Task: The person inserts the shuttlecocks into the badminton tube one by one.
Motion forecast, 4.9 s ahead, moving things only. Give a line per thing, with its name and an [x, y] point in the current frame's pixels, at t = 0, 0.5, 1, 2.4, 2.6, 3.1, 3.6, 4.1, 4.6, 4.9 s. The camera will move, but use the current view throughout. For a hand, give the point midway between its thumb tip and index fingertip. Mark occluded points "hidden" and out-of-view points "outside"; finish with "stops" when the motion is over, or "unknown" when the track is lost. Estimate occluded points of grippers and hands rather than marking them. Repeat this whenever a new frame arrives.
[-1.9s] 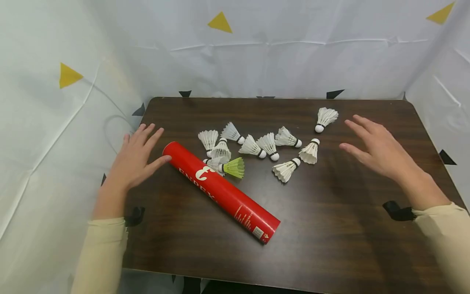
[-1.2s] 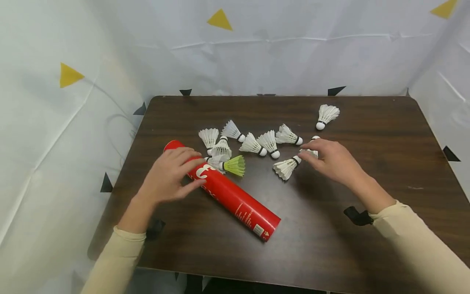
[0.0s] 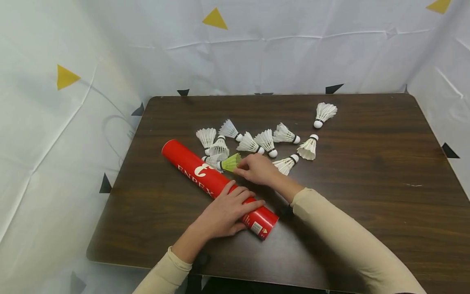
red badminton tube: [220, 189] [207, 192] [177, 186] stops
yellow-green shuttlecock: [230, 163] [246, 166] [273, 163] hidden hidden [239, 190] stops
white feather shuttlecock: [286, 164] [286, 164] [286, 164] [286, 164] [286, 164] [286, 164] [279, 163] [277, 162] [276, 154] [272, 150]
left hand: [255, 213] [246, 208] [218, 182] [226, 187] stops
right hand: [237, 169] [254, 170] [284, 170] [235, 192] [238, 194] [274, 170] [282, 171] [281, 168] [284, 160] [289, 157]

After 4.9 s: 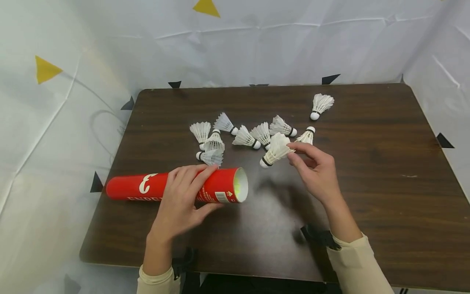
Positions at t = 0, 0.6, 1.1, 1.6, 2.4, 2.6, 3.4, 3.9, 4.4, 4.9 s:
white feather shuttlecock: [276, 150] [255, 169] [240, 183] hidden hidden hidden hidden hidden hidden hidden
white feather shuttlecock: [306, 136] [306, 136] [306, 136] [306, 136] [306, 136] [306, 136] [306, 135] [313, 136] [322, 133] [285, 160]
right hand: [288, 152] [269, 176] [243, 192] [234, 190] [279, 154] [295, 144] [308, 140] [313, 145] [323, 146] [299, 169]

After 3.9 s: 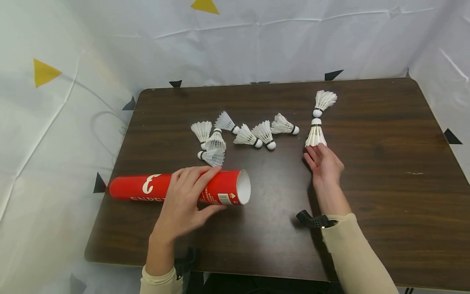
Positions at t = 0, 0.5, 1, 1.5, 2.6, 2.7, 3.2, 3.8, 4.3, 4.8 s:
white feather shuttlecock: [316, 135] [325, 132] [287, 161] [255, 181] hidden hidden hidden hidden hidden hidden
right hand: [315, 143] [326, 144] [301, 168] [267, 189] [242, 197] [243, 197] [241, 191] [240, 193] [264, 161] [279, 131]

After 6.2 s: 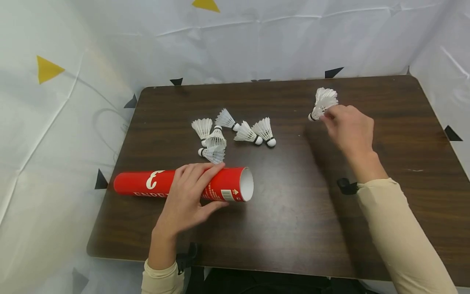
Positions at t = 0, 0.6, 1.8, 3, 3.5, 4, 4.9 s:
white feather shuttlecock: [322, 107] [301, 132] [252, 180] hidden hidden hidden hidden
right hand: [322, 119] [315, 138] [252, 195] [242, 192] [245, 194] [258, 172] [221, 174]

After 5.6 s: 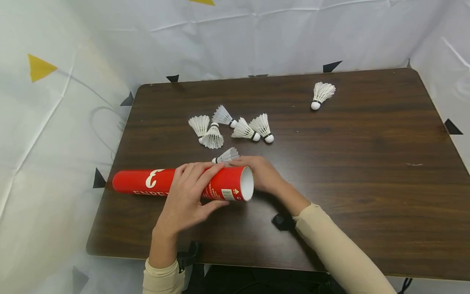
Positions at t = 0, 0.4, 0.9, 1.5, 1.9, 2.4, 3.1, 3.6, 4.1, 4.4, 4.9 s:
white plastic shuttlecock: [227, 157] [256, 157] [291, 153] [254, 177] [248, 178] hidden hidden hidden hidden hidden hidden
right hand: [235, 169] [262, 162] [305, 160] [267, 186] [246, 192] [242, 188] [237, 187] [241, 188] [258, 152] [268, 127] [267, 120]

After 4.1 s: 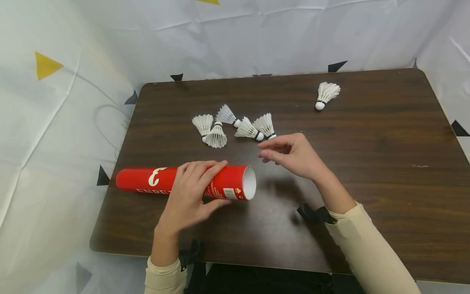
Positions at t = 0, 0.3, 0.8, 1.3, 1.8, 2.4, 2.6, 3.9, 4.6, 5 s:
white feather shuttlecock: [265, 126] [265, 126] [266, 128] [266, 141] [280, 134] [299, 135] [295, 148] [253, 175] hidden hidden
white feather shuttlecock: [249, 130] [249, 130] [249, 130] [245, 155] [239, 149] stops
right hand: [261, 151] [272, 126] [271, 120] [276, 134] [290, 137] [310, 142] [310, 155] [248, 193] [243, 189] [244, 190]

